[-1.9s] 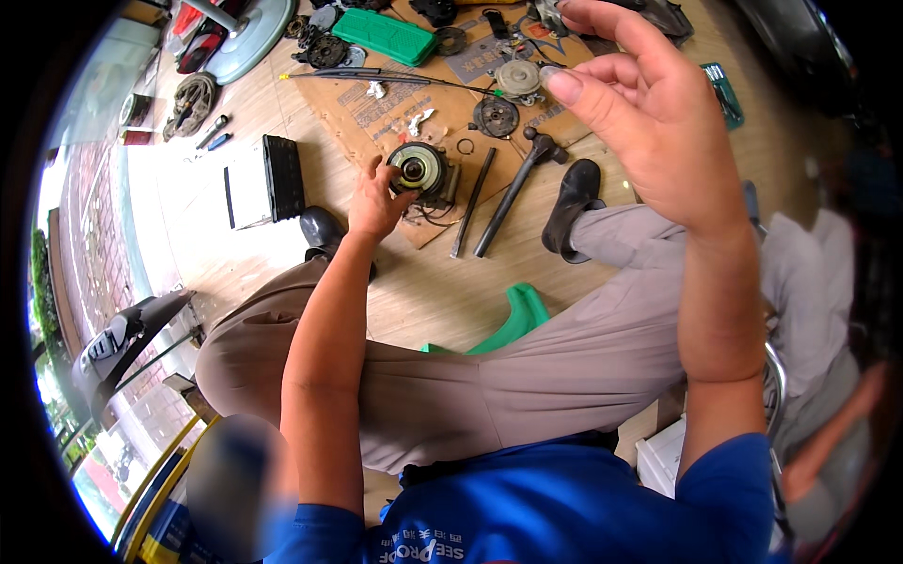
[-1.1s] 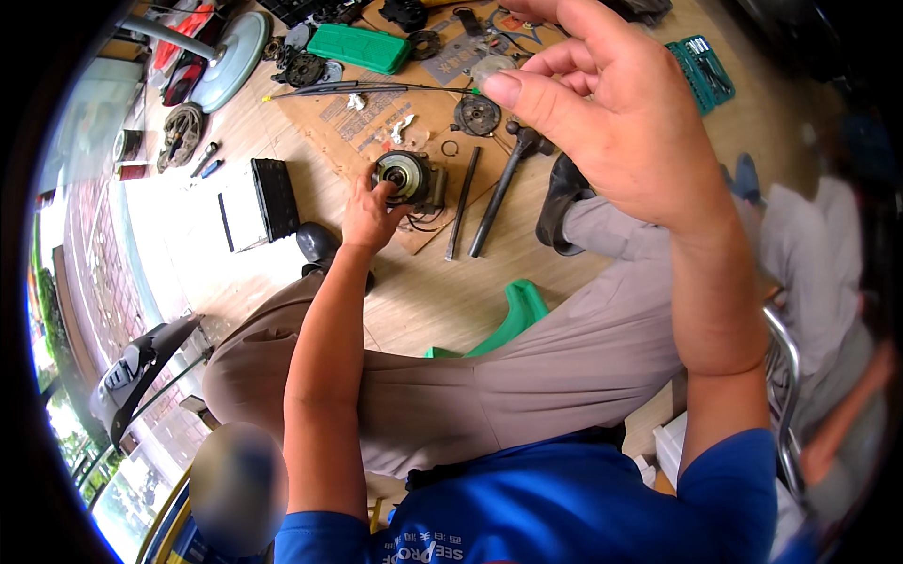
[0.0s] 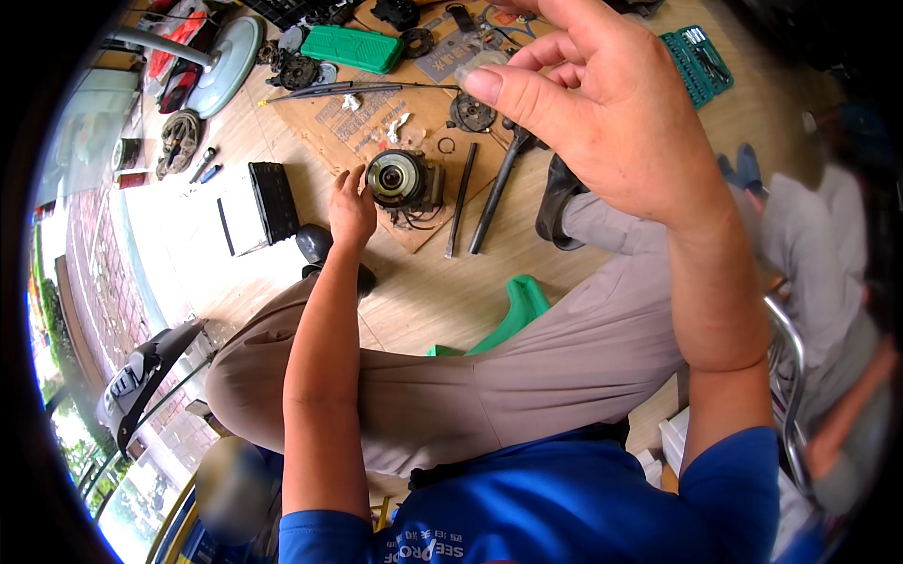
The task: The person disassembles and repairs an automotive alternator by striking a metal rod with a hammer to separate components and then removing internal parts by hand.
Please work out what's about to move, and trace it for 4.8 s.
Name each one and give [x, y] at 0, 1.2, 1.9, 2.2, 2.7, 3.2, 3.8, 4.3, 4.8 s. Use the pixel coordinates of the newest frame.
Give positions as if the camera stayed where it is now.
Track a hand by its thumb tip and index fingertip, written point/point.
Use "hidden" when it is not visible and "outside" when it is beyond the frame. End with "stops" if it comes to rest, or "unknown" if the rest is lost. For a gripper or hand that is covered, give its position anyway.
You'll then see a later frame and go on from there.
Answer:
left hand: [367, 185]/[362, 166] [380, 200]/[384, 221] [393, 200]/[395, 202] [387, 205]/[388, 201] [397, 217]/[398, 219] [416, 199]/[426, 204] [432, 190]/[441, 202] stops

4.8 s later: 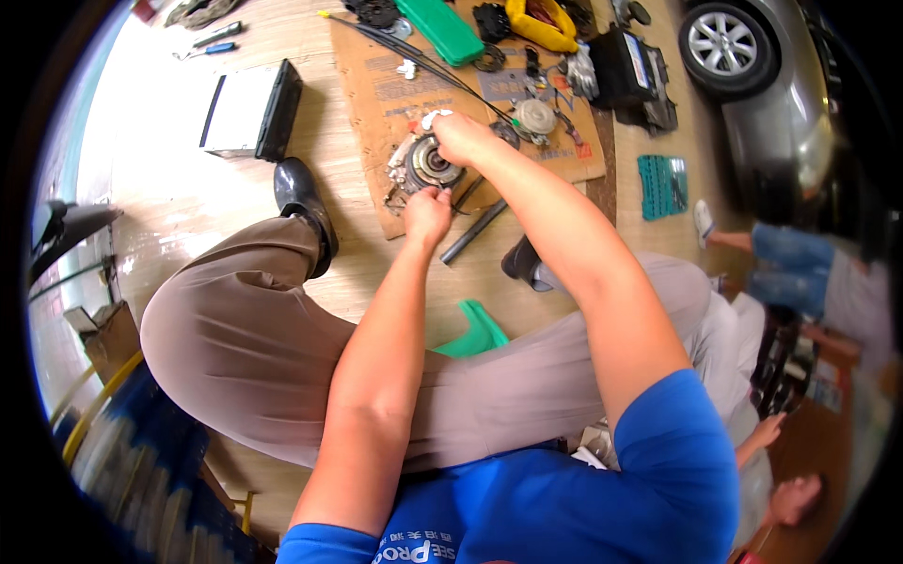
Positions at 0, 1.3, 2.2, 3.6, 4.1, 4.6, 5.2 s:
dark metal rod: [464, 196] [484, 229] [492, 197] [479, 200] [482, 197] [481, 198] [486, 187]
left hand: [448, 188]/[445, 200] [435, 193]/[429, 204] [449, 188]/[443, 197] [430, 180]/[429, 188] stops
right hand: [448, 146]/[432, 136] [491, 233]/[492, 230] [494, 200]/[498, 211] [476, 205]/[483, 211] [477, 203]/[484, 212] [473, 202]/[481, 210] [479, 194]/[485, 201]

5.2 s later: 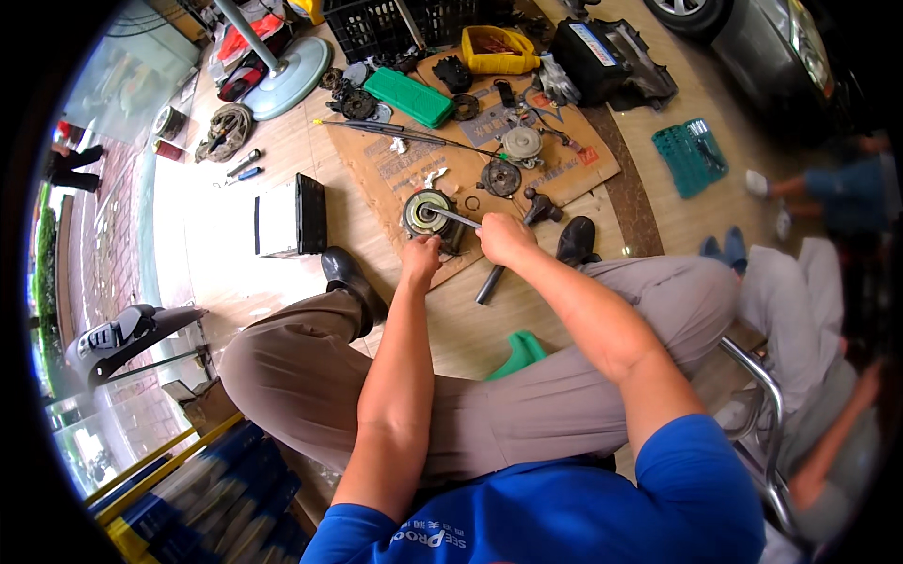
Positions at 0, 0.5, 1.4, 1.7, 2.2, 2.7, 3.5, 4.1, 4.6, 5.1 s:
dark metal rod: [474, 226] [471, 235] [476, 222] [479, 226] [487, 211] [495, 213] [496, 224] [498, 233] [465, 238] [462, 234]
left hand: [438, 236]/[441, 242] [431, 237]/[435, 242] [432, 237]/[436, 244] [434, 235]/[439, 242] [424, 237]/[429, 242] [418, 233]/[427, 237] [410, 225]/[410, 218] [416, 242]/[413, 218] [429, 248]/[393, 205] [440, 239]/[400, 197]
right hand: [478, 234]/[490, 237] [471, 242]/[483, 246] [477, 230]/[490, 235] [480, 235]/[492, 238] [488, 216]/[501, 221] [496, 219]/[509, 225] [495, 229]/[507, 234] [498, 237]/[505, 242] [462, 237]/[469, 241] [454, 235]/[460, 244]

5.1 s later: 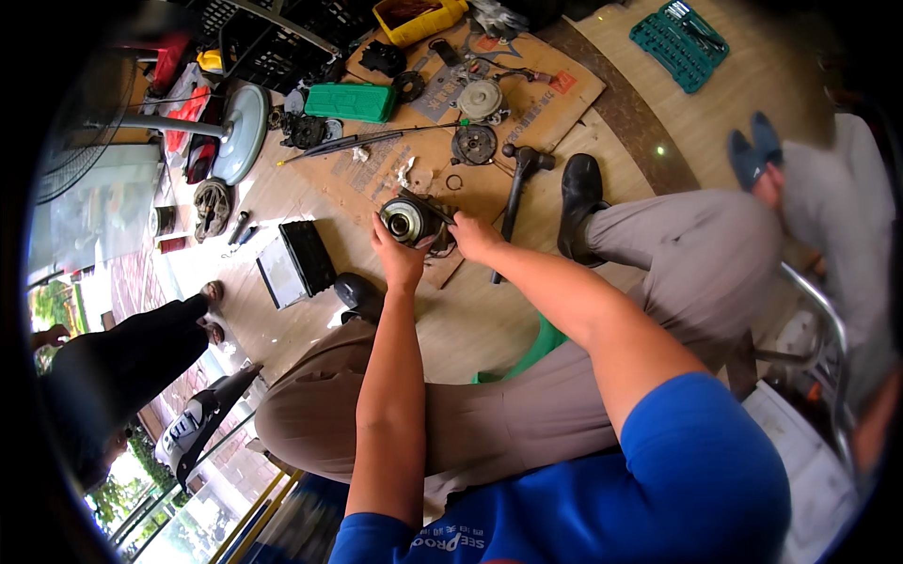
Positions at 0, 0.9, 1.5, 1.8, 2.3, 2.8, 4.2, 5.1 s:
dark metal rod: [451, 221] [455, 224] [455, 233] [455, 235] [450, 231] [462, 239] [469, 233] [464, 245]
left hand: [430, 237]/[372, 213] [431, 246]/[377, 226] [419, 250]/[396, 189] [421, 241]/[382, 201] [421, 237]/[370, 206] [414, 255]/[362, 214] [420, 240]/[375, 199] [414, 226]/[370, 204]
right hand: [444, 226]/[454, 231] [453, 226]/[464, 232] [452, 234]/[463, 240] [452, 237]/[462, 243] [451, 236]/[461, 243] [465, 243]/[473, 250] [481, 232]/[491, 234] [463, 246]/[480, 257]

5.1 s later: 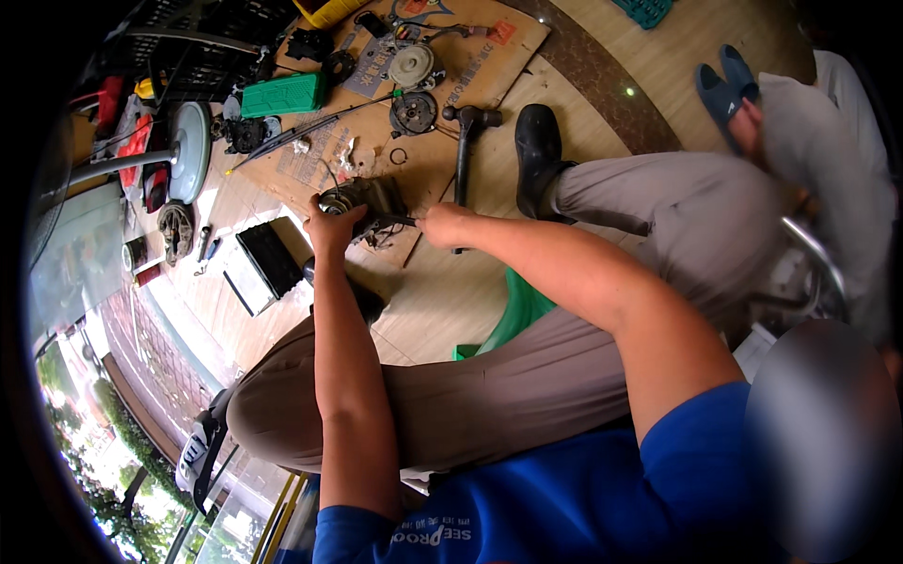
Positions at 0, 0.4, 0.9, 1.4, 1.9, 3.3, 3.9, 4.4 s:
dark metal rod: [416, 221] [425, 209] [427, 207] [410, 206] [384, 203] [374, 206] [387, 197] [403, 192]
left hand: [363, 211]/[316, 196] [326, 201]/[313, 203] [322, 217]/[337, 231] [319, 216]/[325, 212] [323, 203]/[334, 207] [309, 215]/[334, 213] [318, 217]/[344, 217] [325, 215]/[340, 221]
right hand: [414, 223]/[435, 231] [430, 213]/[446, 217] [420, 215]/[437, 215] [404, 205]/[415, 220] [383, 199]/[393, 216] [379, 196]/[392, 212] [388, 194]/[401, 209] [387, 196]/[399, 213]

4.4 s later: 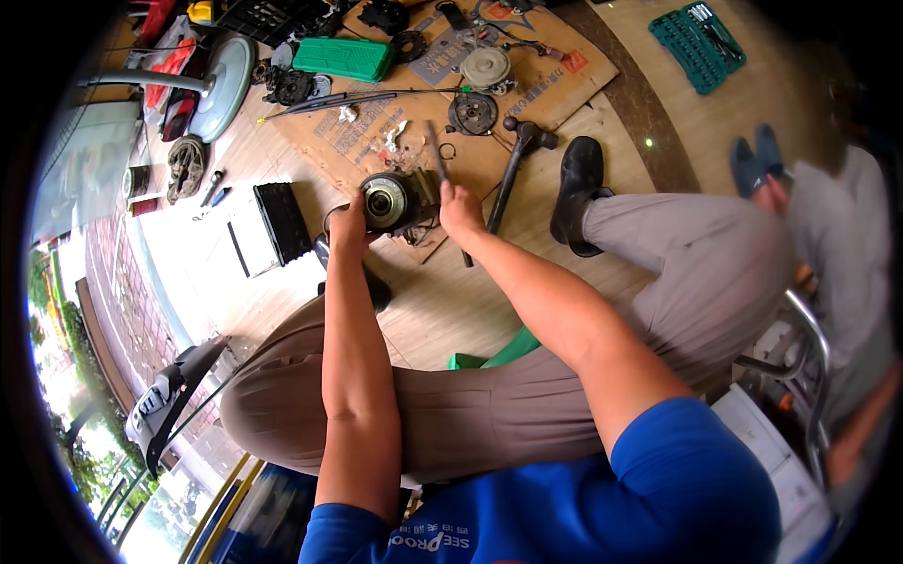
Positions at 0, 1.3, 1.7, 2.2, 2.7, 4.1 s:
metal alternator with round pulley: [395, 203] [390, 205] [392, 204] [388, 177] [378, 136] [369, 140]
dark metal rod: [446, 188] [432, 186] [447, 182] [409, 147] [404, 126] [382, 190]
left hand: [357, 189]/[369, 200] [351, 200]/[372, 198] [350, 199]/[367, 197] [344, 159]/[360, 166] [386, 153]/[362, 146] [380, 163]/[383, 170]
right hand: [430, 187]/[434, 207] [432, 182]/[433, 201] [437, 174]/[439, 193] [403, 146]/[406, 151] [401, 125]/[403, 120] [507, 169]/[525, 174]

